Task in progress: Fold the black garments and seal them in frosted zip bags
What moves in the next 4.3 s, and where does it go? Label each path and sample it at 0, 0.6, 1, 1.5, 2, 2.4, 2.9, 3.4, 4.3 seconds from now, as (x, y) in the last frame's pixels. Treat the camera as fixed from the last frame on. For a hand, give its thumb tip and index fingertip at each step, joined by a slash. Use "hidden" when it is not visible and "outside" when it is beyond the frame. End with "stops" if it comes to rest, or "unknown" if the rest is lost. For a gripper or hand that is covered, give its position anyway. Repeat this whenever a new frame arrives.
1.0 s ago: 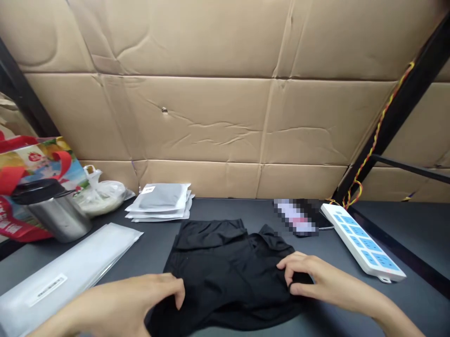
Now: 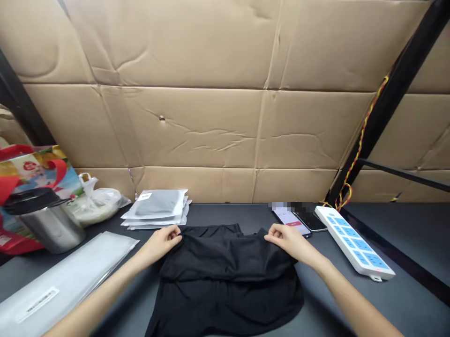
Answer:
black garment: (229, 256) (229, 260) (226, 259) (225, 261) (223, 253) (232, 256) (236, 258) (237, 260) (200, 259)
left hand: (182, 236)/(178, 239) (209, 252)/(209, 246) (202, 252)/(204, 250) (197, 242)/(197, 247) (189, 240)/(194, 243) (242, 268)/(249, 242) (242, 275)/(252, 249) (243, 277)/(251, 251) (178, 262)/(190, 246)
right hand: (266, 237)/(272, 242) (252, 245)/(252, 245) (246, 235)/(236, 233) (243, 245)/(242, 247) (244, 233)/(252, 233) (256, 232)/(261, 233) (277, 241)/(288, 251) (275, 243)/(288, 251) (228, 248)/(229, 253)

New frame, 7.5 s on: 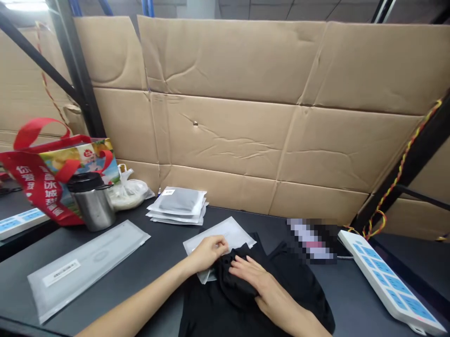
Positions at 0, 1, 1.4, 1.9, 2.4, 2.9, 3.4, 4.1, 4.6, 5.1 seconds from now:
black garment: (237, 274) (230, 247) (232, 240) (233, 240) (230, 242) (228, 244) (230, 241) (227, 244) (228, 246) (232, 245)
frosted zip bag: (219, 242) (228, 241) (230, 242) (229, 243) (227, 245) stops
left hand: (228, 248)/(228, 255) (233, 246)/(234, 253) (235, 256)/(236, 263) (207, 260)/(232, 247) (257, 263)/(260, 263) (233, 271)/(231, 273) (242, 265)/(244, 268) (251, 269)/(252, 270) (196, 276)/(202, 276) (236, 268)/(239, 237)

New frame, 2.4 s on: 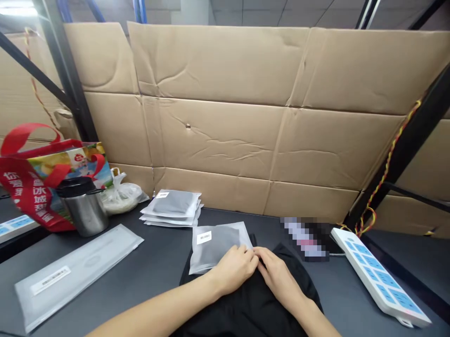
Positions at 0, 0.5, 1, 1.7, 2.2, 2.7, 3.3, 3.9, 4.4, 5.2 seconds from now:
black garment: (223, 243) (221, 245) (223, 242) (220, 245) (221, 247) (225, 246) (228, 223) (222, 218) stops
black garment: (246, 304) (246, 304) (246, 304) (246, 304) (246, 304) (246, 304) (246, 304) (227, 291) (222, 291) (231, 279)
frosted zip bag: (220, 246) (218, 248) (220, 246) (218, 248) (220, 249) (221, 247) (226, 224) (221, 220) stops
left hand: (250, 263)/(254, 263) (226, 272)/(224, 274) (235, 266)/(237, 269) (245, 269)/(246, 271) (189, 278)/(196, 278) (230, 269)/(234, 238) (218, 233)/(237, 224) (198, 242)/(201, 240) (184, 253)/(185, 257) (194, 257)/(209, 248)
right hand: (259, 261)/(250, 256) (256, 263)/(251, 267) (257, 263)/(252, 265) (258, 265)/(254, 270) (257, 265)/(256, 273) (257, 265)/(255, 272) (255, 269)/(252, 246) (251, 251)/(250, 249) (253, 263)/(248, 267) (271, 243)/(267, 245)

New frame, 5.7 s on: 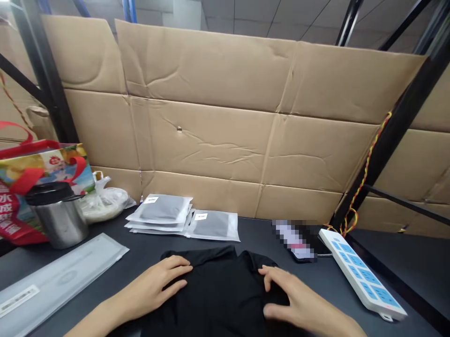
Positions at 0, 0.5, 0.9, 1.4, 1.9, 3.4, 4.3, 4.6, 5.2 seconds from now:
black garment: (225, 290) (217, 290) (218, 292) (221, 295) (217, 285) (206, 266) (238, 263) (228, 266) (225, 269)
frosted zip bag: (53, 283) (53, 283) (53, 283) (53, 283) (53, 283) (53, 283) (53, 283) (53, 283) (63, 277)
left hand: (184, 281)/(197, 271) (176, 282)/(190, 262) (171, 290)/(184, 271) outside/(181, 292) unknown
right hand: (269, 310)/(269, 292) (242, 258)/(235, 261) (254, 271)/(245, 260) (262, 295)/(254, 273) (263, 277)/(264, 291) (222, 260)/(218, 267) (260, 251)/(254, 235) (228, 299)/(224, 257) unknown

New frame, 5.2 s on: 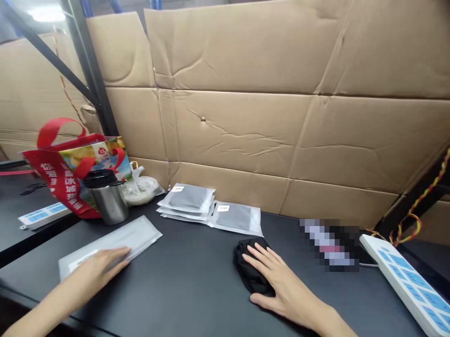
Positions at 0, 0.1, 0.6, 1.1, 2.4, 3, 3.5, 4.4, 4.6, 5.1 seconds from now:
black garment: (255, 264) (254, 265) (277, 244) (256, 266) (229, 299) (229, 275) (227, 259) (222, 256) (221, 255) (227, 251)
frosted zip bag: (112, 248) (130, 257) (214, 268) hidden (216, 262) (218, 264) (225, 260) (219, 261) (218, 258) (224, 252)
left hand: (132, 259)/(131, 253) (141, 274)/(146, 264) (234, 285)/(230, 290) unknown

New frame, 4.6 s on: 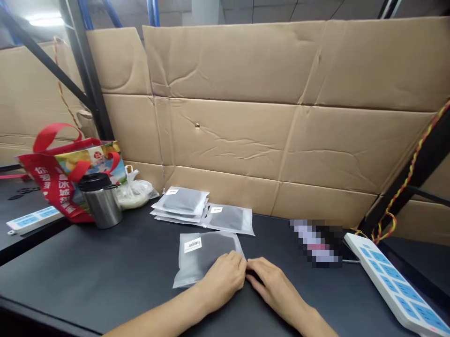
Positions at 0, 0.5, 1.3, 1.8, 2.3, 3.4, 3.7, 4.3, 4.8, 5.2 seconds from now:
black garment: (213, 255) (219, 251) (221, 252) (232, 210) (227, 212) stops
frosted zip bag: (210, 257) (216, 252) (215, 253) (229, 211) (225, 213) stops
left hand: (242, 272)/(242, 276) (188, 276)/(192, 285) (217, 274)/(227, 246) (218, 219)/(236, 208) (213, 233)/(218, 219) (195, 245)/(202, 232) stops
right hand: (253, 275)/(244, 273) (254, 271)/(248, 275) (253, 272)/(245, 273) (253, 268)/(246, 265) (262, 259)/(262, 247) (268, 255)/(267, 246) stops

